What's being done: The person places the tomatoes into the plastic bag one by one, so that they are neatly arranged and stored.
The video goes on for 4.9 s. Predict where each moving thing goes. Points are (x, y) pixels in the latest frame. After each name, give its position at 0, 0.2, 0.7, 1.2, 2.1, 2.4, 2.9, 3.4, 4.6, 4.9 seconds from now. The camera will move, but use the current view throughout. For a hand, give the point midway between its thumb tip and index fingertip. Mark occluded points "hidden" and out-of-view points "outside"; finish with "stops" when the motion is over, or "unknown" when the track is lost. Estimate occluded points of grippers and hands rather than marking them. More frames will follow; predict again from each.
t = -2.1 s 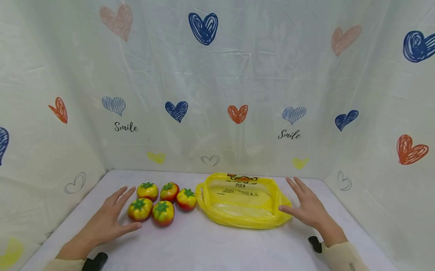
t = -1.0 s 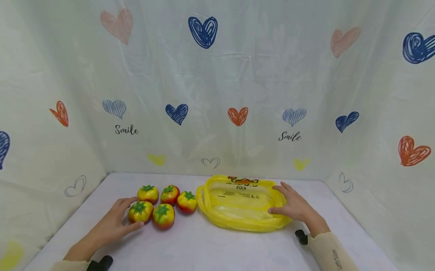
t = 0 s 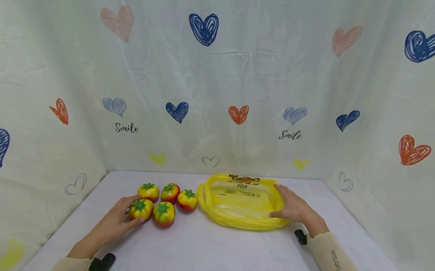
yellow-red tomato: (141, 210) (141, 210) (141, 210) (140, 211) (140, 207) (140, 206) (149, 201) (163, 197) (210, 191) (218, 189)
left hand: (139, 211) (139, 211) (138, 213) (138, 213) (137, 209) (137, 208) (147, 203) (162, 198) (210, 193) (218, 191)

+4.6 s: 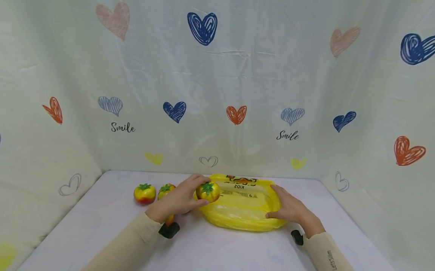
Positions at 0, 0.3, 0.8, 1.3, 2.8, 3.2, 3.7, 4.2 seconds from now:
yellow-red tomato: (208, 192) (216, 190) (232, 192) (245, 191) (261, 194) stops
left hand: (208, 193) (216, 191) (233, 193) (246, 193) (263, 196) stops

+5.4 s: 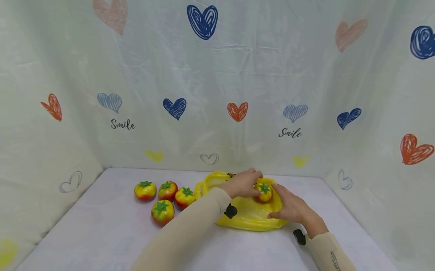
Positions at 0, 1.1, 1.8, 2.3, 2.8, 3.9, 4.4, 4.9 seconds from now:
left hand: (262, 188) (229, 208) (198, 212) (178, 201) (159, 193) (138, 191) stops

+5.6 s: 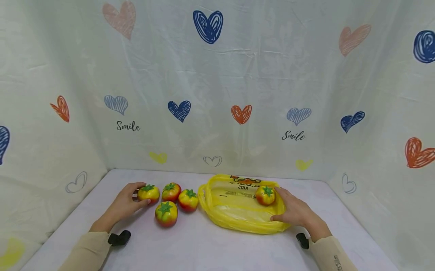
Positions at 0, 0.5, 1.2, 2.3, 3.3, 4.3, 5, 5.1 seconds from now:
yellow-red tomato: (149, 194) (148, 196) (148, 196) (147, 194) (149, 187) (168, 185) (183, 183) (186, 183)
left hand: (143, 195) (144, 197) (145, 196) (143, 195) (146, 187) (167, 186) (183, 184) (185, 184)

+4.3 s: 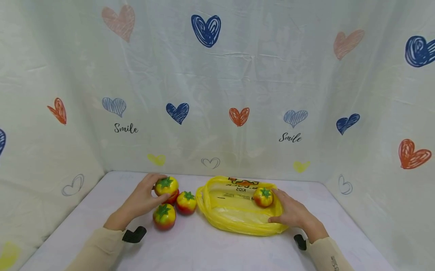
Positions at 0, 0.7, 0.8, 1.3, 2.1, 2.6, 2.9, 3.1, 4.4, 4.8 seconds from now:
yellow-red tomato: (167, 187) (182, 185) (184, 185) (197, 185) (218, 187) (229, 190) (236, 191) (238, 192) (243, 192) (243, 193)
left hand: (165, 188) (181, 186) (183, 186) (196, 187) (218, 189) (230, 192) (237, 193) (239, 195) (243, 194) (243, 194)

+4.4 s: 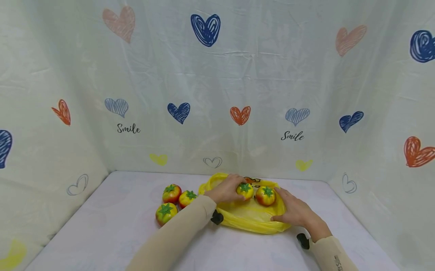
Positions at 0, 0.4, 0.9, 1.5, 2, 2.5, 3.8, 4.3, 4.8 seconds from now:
left hand: (245, 193) (245, 193) (245, 194) (243, 193) (244, 192) (240, 189) (217, 205) (204, 208) (187, 210)

